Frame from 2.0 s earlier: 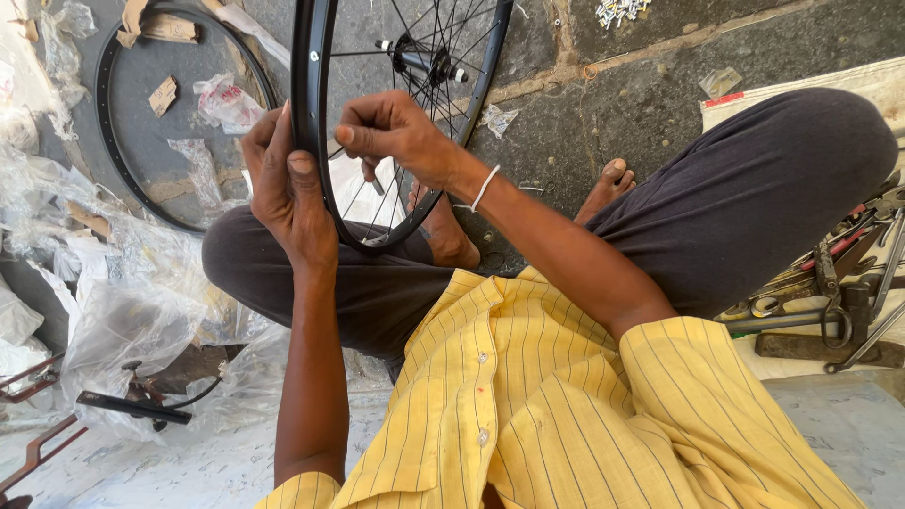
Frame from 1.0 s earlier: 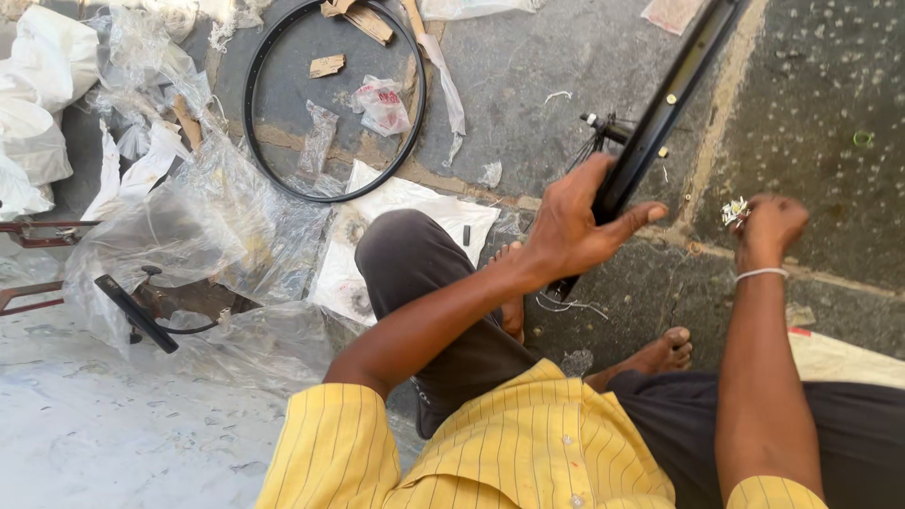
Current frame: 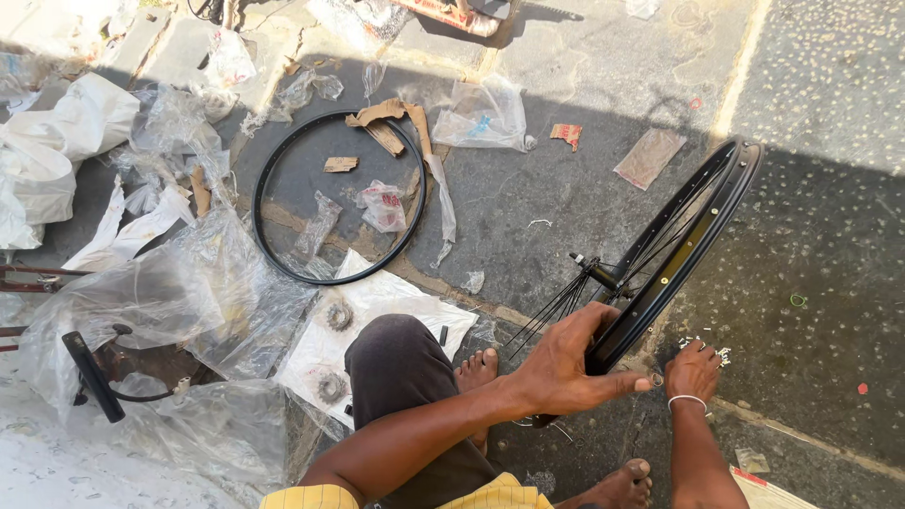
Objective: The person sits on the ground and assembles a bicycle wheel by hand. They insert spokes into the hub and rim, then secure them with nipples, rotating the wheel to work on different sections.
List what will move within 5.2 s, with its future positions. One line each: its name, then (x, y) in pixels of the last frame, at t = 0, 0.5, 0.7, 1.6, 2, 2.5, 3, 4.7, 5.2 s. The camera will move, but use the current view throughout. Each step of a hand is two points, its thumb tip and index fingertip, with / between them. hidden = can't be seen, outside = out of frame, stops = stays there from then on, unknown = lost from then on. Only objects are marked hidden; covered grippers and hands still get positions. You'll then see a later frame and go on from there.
black spoked bicycle wheel: (653, 262) (616, 290) (614, 297) (625, 302) (602, 287) (597, 293) (608, 293) (584, 331) (584, 305)
left hand: (641, 389)/(618, 333) (637, 363)/(613, 332) (641, 372)/(616, 346) (646, 372)/(641, 342) (597, 335)/(595, 309) (543, 333)/(550, 298) (511, 329)/(524, 293) unknown
right hand: (682, 351)/(697, 344) (742, 303)/(741, 307) (792, 281)/(791, 268) (637, 359)/(630, 332) (614, 321)/(603, 312) (540, 352)/(533, 317) (513, 340)/(507, 308) (597, 317)/(602, 307) (841, 415)/(842, 413)

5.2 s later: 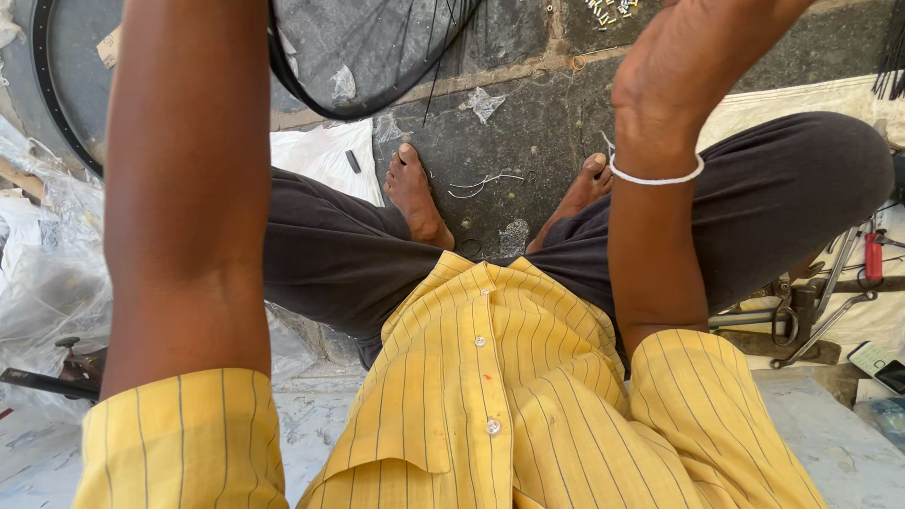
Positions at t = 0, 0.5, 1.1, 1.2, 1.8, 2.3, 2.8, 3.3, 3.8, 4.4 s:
black spoked bicycle wheel: (408, 34) (417, 10) (375, 4) (369, 6) (399, 3) outside outside outside outside outside
right hand: outside outside outside outside outside outside outside outside outside (497, 4)/outside

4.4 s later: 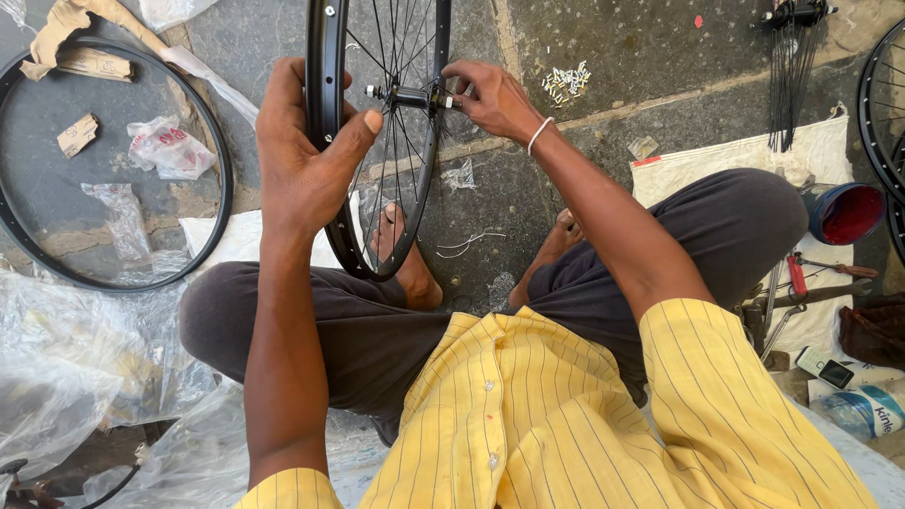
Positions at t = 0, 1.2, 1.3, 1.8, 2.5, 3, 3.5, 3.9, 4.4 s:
black spoked bicycle wheel: (385, 96) (384, 95) (384, 92) (381, 97) (385, 96) (392, 97) (399, 94) (398, 88) (403, 101)
left hand: (379, 113)/(340, 86) (382, 88)/(342, 47) (385, 86)/(343, 46) (362, 80)/(325, 45) (366, 86)/(329, 47) (380, 89)/(341, 51) (387, 88)/(349, 50) (393, 87)/(359, 43) (429, 125)/(394, 88)
right hand: (464, 98)/(446, 76) (436, 145)/(434, 138) (429, 126)/(437, 132) (435, 116)/(440, 116) (449, 113)/(459, 111) (448, 124)/(451, 125) (456, 131)/(465, 134) (445, 124)/(453, 127) (453, 73)/(448, 85)

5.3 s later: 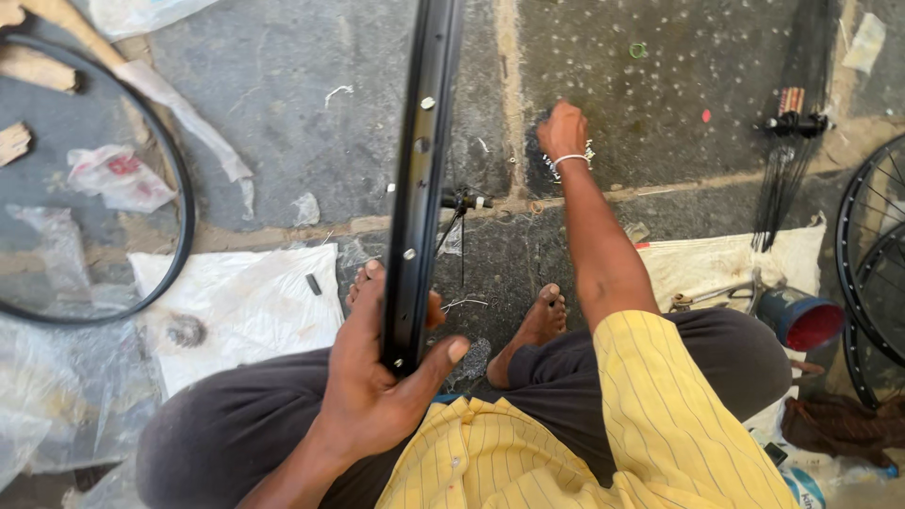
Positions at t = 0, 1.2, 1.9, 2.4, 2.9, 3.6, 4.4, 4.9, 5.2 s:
black spoked bicycle wheel: (424, 191) (371, 324) (429, 316) (439, 295) (431, 289) (414, 266) (422, 242) (399, 344) (383, 336)
left hand: (464, 343)/(432, 295) (467, 369)/(439, 328) (353, 358)/(349, 299) (334, 357)/(334, 297) (324, 356)/(327, 296) (391, 321)/(349, 284) (488, 349)/(447, 323) (481, 375)/(455, 349) (481, 368)/(456, 334)
right hand: (548, 116)/(554, 113) (432, 357)/(405, 338) (377, 339)/(345, 324) (361, 336)/(339, 327) (364, 321)/(333, 321) (584, 112)/(583, 117) (574, 162)/(585, 158) (450, 382)/(429, 373) (445, 381)/(415, 369)

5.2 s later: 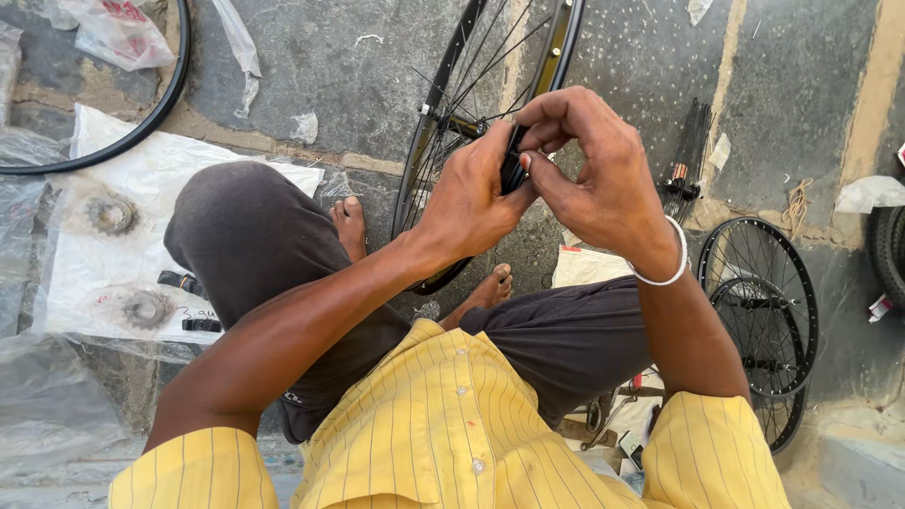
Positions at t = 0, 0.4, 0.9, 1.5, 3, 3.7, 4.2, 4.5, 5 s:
black spoked bicycle wheel: (481, 120) (480, 115) (506, 92) (497, 116) (490, 77) (497, 70) (513, 85) (550, 82) (547, 71)
left hand: (542, 176)/(527, 147) (529, 173)/(530, 121) (478, 120)/(471, 72) (438, 114)/(437, 74) (547, 131)/(512, 80) (543, 144)/(525, 78) (542, 158)/(535, 120) (554, 159)/(527, 137) (559, 178)/(543, 147)
right hand: (530, 157)/(527, 119) (517, 152)/(517, 113) (488, 136)/(471, 107) (455, 108)/(426, 107) (474, 108)/(477, 105) (485, 131)/(486, 136) (508, 123)/(511, 106) (553, 182)/(559, 177) (546, 176)/(553, 172)

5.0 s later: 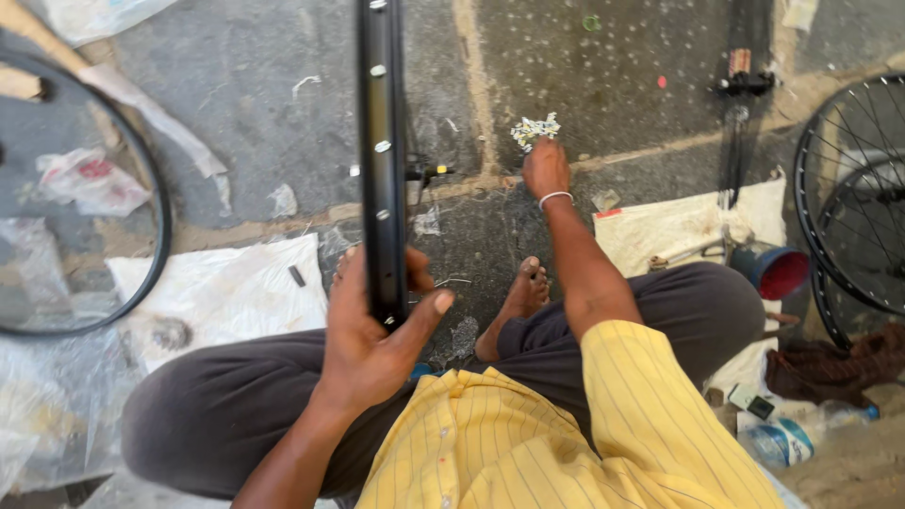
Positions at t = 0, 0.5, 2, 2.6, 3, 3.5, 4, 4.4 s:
black spoked bicycle wheel: (389, 170) (373, 248) (390, 262) (396, 242) (392, 234) (370, 194) (396, 153) (370, 142)
left hand: (448, 296)/(415, 267) (458, 317)/(417, 284) (314, 310)/(298, 258) (310, 309)/(308, 267) (308, 317)/(294, 264) (413, 280)/(359, 246) (447, 270)/(406, 257) (427, 259)/(382, 220)
right hand: (531, 152)/(539, 143) (420, 285)/(404, 271) (363, 317)/(325, 287) (343, 276)/(324, 288) (368, 243)/(362, 231) (406, 166)/(410, 144) (531, 154)/(540, 143) (532, 139)/(540, 135)

